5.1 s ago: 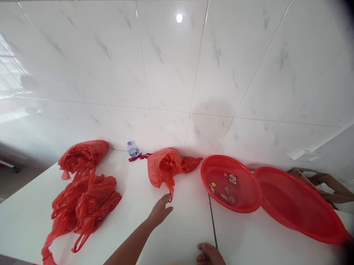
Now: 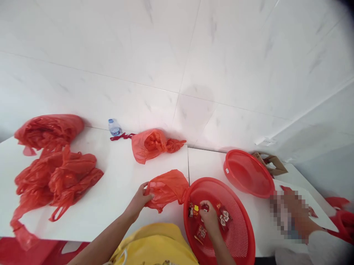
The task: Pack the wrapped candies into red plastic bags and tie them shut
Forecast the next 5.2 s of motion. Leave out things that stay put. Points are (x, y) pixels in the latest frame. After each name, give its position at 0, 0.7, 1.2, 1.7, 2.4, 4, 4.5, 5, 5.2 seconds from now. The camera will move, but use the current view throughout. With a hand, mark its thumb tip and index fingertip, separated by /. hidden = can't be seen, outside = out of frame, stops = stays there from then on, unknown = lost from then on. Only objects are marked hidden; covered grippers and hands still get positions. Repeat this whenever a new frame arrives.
handful of wrapped candies: (205, 209) (167, 185) (167, 185) (167, 185) hidden hidden hidden hidden hidden
handful of wrapped candies: (223, 217) (223, 217) (219, 215) (215, 213) (164, 189) (170, 184) (170, 184) hidden hidden
handful of wrapped candies: (194, 211) (194, 211) (194, 211) (194, 211) hidden hidden (201, 211) (172, 185) (167, 184)
left hand: (155, 193)/(150, 183) (156, 196)/(155, 185) (157, 193)/(156, 187) (157, 195)/(156, 187) (157, 197)/(157, 187) (153, 191)/(150, 181) stops
right hand: (200, 211)/(200, 206) (179, 186)/(179, 182) unknown

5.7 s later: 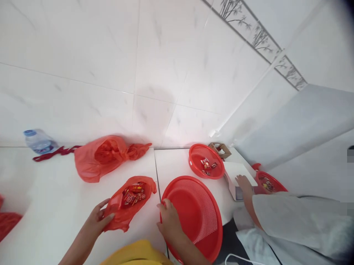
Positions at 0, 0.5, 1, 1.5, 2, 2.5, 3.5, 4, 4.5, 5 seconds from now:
red plastic bag: (130, 202) (129, 202) (128, 203) (130, 202) (124, 203) (119, 204) (125, 208) (127, 223) (130, 224) (125, 218)
red plastic colander basket: (191, 219) (201, 209) (204, 211) (197, 210) stops
left hand: (116, 209)/(110, 199) (116, 211)/(109, 199) (114, 211)/(106, 200) (112, 217)/(107, 217) (95, 206)/(92, 200) (75, 194)/(71, 186) (117, 215)/(120, 202) (95, 223)/(97, 208) (122, 216)/(122, 220) (110, 212)/(114, 216)
right hand: (161, 224)/(157, 206) (178, 218)/(170, 199) (179, 221)/(174, 202) (150, 199)/(152, 184) (150, 175)/(152, 181) (157, 186)/(155, 181) (139, 199)/(141, 188) (152, 220)/(158, 196) (137, 216)/(136, 216) (145, 207)/(144, 202)

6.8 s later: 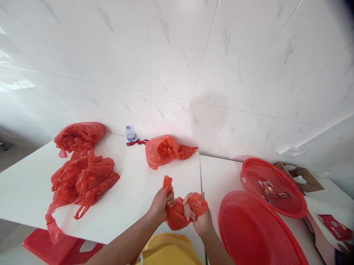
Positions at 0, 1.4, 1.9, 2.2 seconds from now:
left hand: (172, 184)/(171, 192) (174, 193)/(173, 192) (181, 194)/(179, 195) (184, 198)/(182, 202)
right hand: (199, 192)/(184, 204) (188, 197)/(176, 194) (178, 200)/(178, 197) (180, 199)/(180, 199)

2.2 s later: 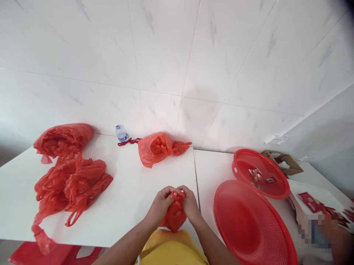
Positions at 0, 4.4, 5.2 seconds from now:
red plastic bag: (174, 213) (96, 177) (96, 177)
red plastic bag: hidden (166, 172) (178, 191)
left hand: (179, 192)/(178, 196) (156, 183)/(161, 182) (157, 190)/(158, 187)

